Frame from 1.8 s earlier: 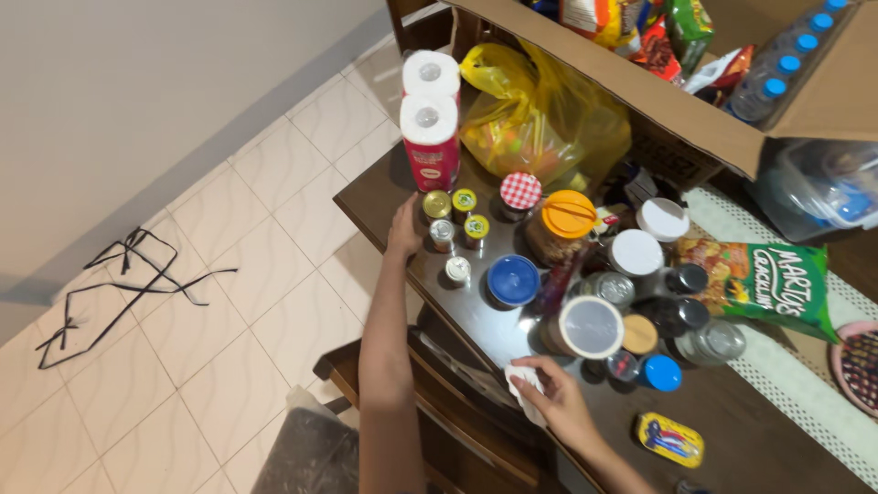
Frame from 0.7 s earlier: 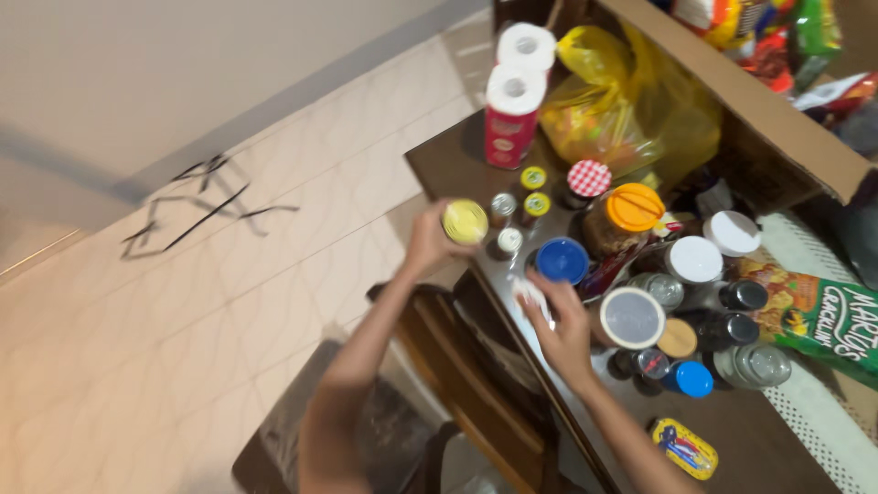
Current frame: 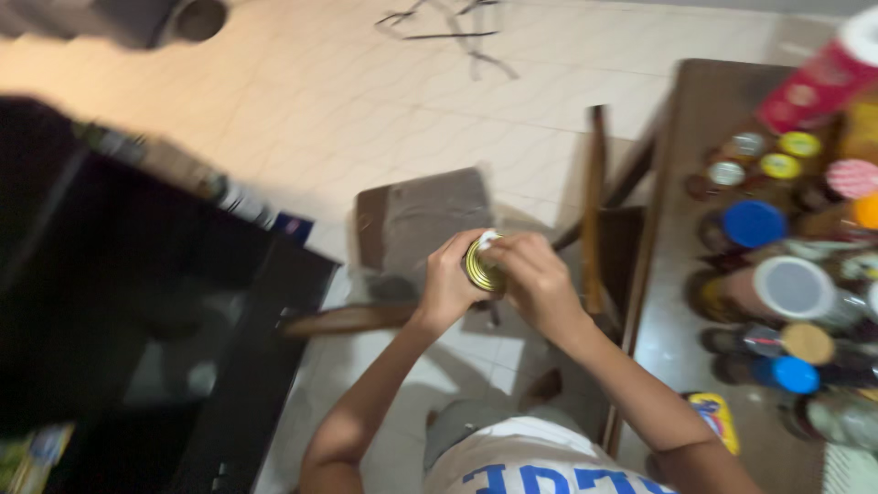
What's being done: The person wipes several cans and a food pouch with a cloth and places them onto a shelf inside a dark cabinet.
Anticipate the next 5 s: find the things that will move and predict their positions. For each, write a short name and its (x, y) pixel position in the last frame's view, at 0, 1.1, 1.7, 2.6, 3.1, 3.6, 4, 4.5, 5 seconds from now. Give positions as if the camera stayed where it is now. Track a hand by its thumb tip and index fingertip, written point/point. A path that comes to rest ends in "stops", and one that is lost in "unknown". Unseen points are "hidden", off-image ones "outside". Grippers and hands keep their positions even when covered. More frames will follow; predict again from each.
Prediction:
crumpled white wipe: (488, 240) outside outside outside outside outside outside outside (152, 167)
short pork and beans can with gold lid: (483, 265) outside outside outside outside outside outside outside outside
left hand: (502, 286)/(488, 233) outside outside outside outside outside outside outside (43, 189)/(35, 196)
right hand: (510, 280)/(490, 254) outside outside outside outside outside outside outside (147, 151)/(160, 134)

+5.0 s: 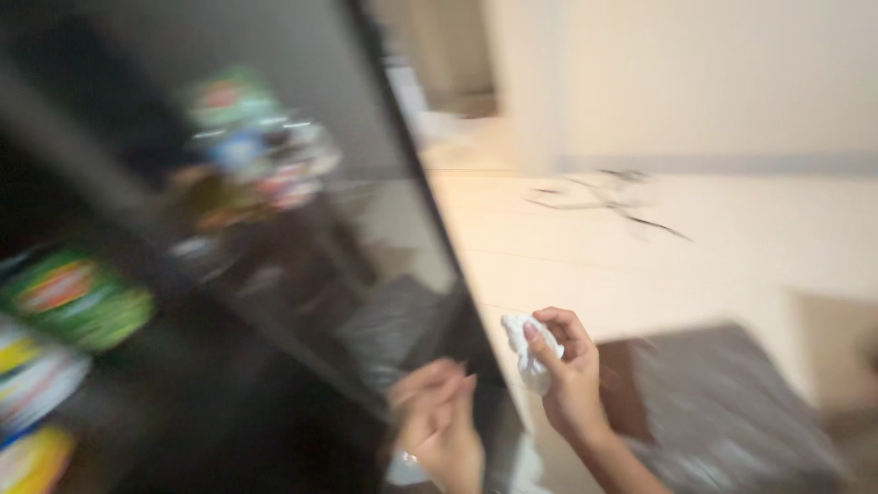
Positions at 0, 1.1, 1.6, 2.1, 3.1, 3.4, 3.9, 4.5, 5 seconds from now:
crumpled white wipe: (530, 350) outside outside outside hidden hidden outside (605, 450) (359, 268)
yellow and red corned beef can: hidden outside outside outside outside outside outside outside (278, 329)
yellow and red corned beef can: hidden outside outside outside outside outside outside outside (337, 269)
left hand: (468, 379)/(457, 387) outside outside outside outside outside outside outside (277, 309)/(196, 301)
right hand: (532, 334)/(536, 316) outside outside outside outside outside outside outside/(553, 468) (316, 288)/(326, 211)

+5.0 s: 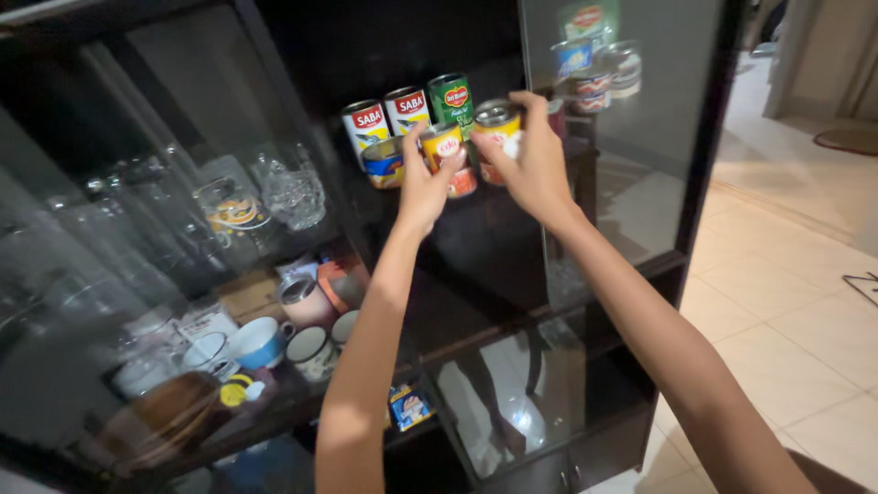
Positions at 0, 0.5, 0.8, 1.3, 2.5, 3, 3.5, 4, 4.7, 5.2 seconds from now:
crumpled white wipe: (512, 145) (505, 149) (502, 151) (497, 153) (494, 213) (492, 211) (496, 170) (494, 151) (492, 158) (493, 162)
yellow and red corned beef can: (449, 159) (453, 145) (455, 145) (462, 141) (505, 103) (512, 98) stops
yellow and red corned beef can: (498, 137) (479, 128) (481, 132) (488, 127) (530, 102) (538, 98) (546, 104) stops
left hand: (459, 155)/(427, 124) (464, 147)/(439, 118) (464, 155)/(436, 121) (489, 135)/(469, 104) (527, 107)/(523, 92) (544, 101)/(535, 83) (543, 94)/(541, 71) (540, 100)/(546, 78) (548, 95)/(554, 80) (543, 65)/(548, 58)
right hand: (477, 137)/(516, 95) (466, 132)/(502, 99) (469, 132)/(506, 103) (479, 149)/(513, 117) (483, 201)/(491, 193) (482, 201)/(488, 193) (489, 157)/(491, 142) (488, 137)/(494, 123) (487, 145)/(488, 132) (489, 148)/(490, 135)

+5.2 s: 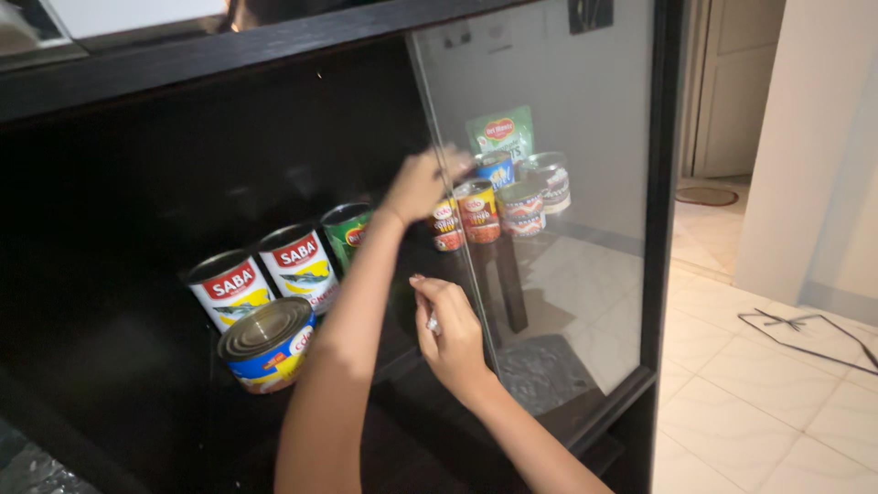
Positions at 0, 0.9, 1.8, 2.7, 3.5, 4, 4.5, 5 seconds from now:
crumpled white wipe: (432, 322) hidden hidden hidden hidden hidden outside outside
left hand: (464, 163)/(467, 153) outside unknown
right hand: (420, 298)/(419, 281) outside unknown

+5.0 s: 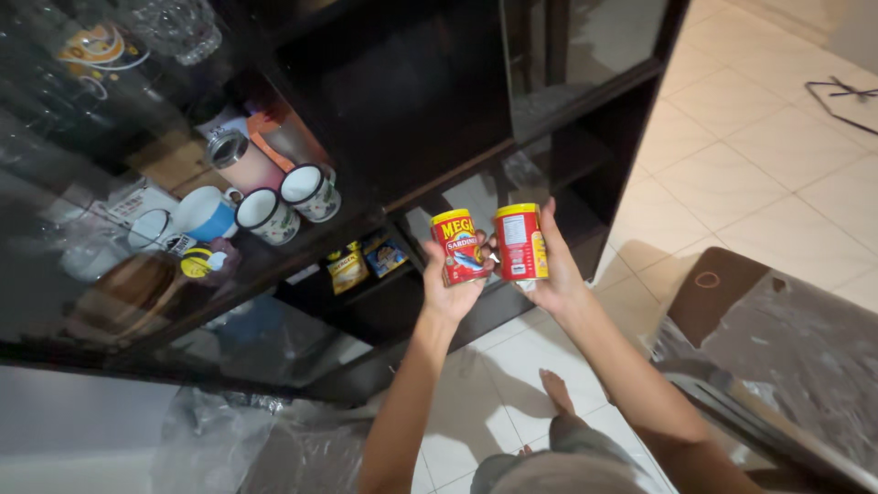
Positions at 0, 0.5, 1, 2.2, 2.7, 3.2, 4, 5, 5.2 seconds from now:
crumpled white wipe: (527, 284) (553, 223) (538, 152) hidden hidden hidden (531, 75) (534, 123) (531, 127)
Mega sardines can with yellow lid: (458, 247) (496, 174) (525, 22) outside outside outside outside outside outside
Mega sardines can with yellow lid: (521, 243) (546, 175) (547, 94) outside outside outside outside stops
left hand: (419, 238)/(472, 224) (458, 190)/(488, 177) (462, 71)/(475, 59) outside outside outside outside outside outside
right hand: (551, 207)/(503, 219) (564, 150)/(522, 173) (561, 71)/(522, 79) outside outside outside (514, 54)/(514, 39) (518, 112)/(514, 101) (516, 117)/(511, 104)

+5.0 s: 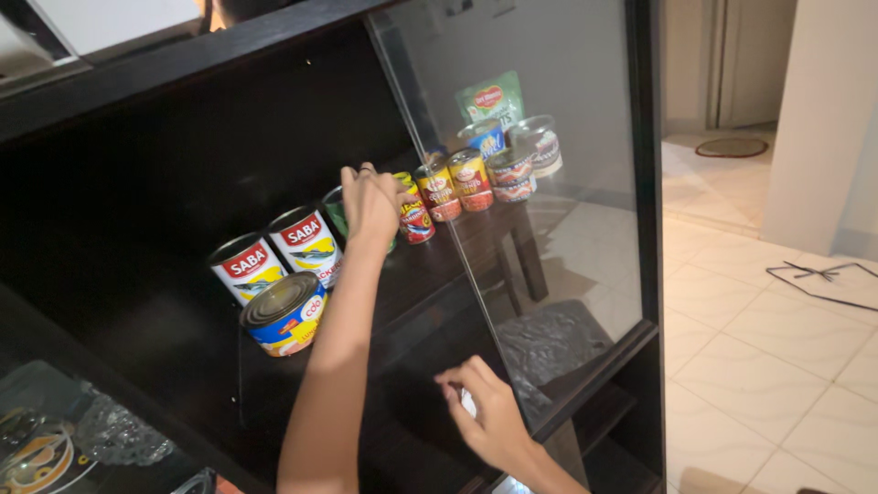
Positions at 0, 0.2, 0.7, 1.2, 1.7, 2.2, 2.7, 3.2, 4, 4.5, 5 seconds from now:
crumpled white wipe: (468, 402) (467, 406) (471, 417) (518, 433) (498, 464) (503, 471) (375, 301) (355, 260) (334, 218) (419, 425) (421, 417)
Mega sardines can with yellow lid: (413, 213) (416, 205) (364, 267) stops
wide blue and yellow CDO can: (285, 314) (285, 314) (285, 314) (285, 314) (255, 320) (271, 313) (253, 328) (277, 341) (216, 373) stops
Saba mackerel can: (306, 244) (306, 244) (306, 244) (306, 244) (306, 244) (306, 244) (306, 244) (285, 259) (304, 277) (316, 289) (316, 289)
green Del Monte can: (339, 214) (339, 214) (339, 214) (339, 214) (339, 214) (339, 214) (339, 214) (339, 214) (339, 214) (338, 254) (336, 252)
left hand: (413, 196)/(400, 193) (416, 190)/(403, 196) (411, 183)/(397, 185) (318, 352)/(289, 355) (274, 327)/(242, 306) (290, 322)/(260, 300) (277, 330)/(240, 314) (268, 306)/(248, 303) (275, 245)/(270, 242) (353, 216)/(306, 208) (348, 215)/(304, 198)
right hand: (449, 392)/(442, 381) (449, 396)/(440, 384) (453, 406)/(443, 396) (491, 420)/(486, 406) (472, 460)/(463, 448) (477, 469)/(467, 454) (339, 303)/(341, 265) (272, 275)/(270, 228) (321, 222)/(316, 187) (395, 406)/(387, 403) (400, 408)/(389, 402)

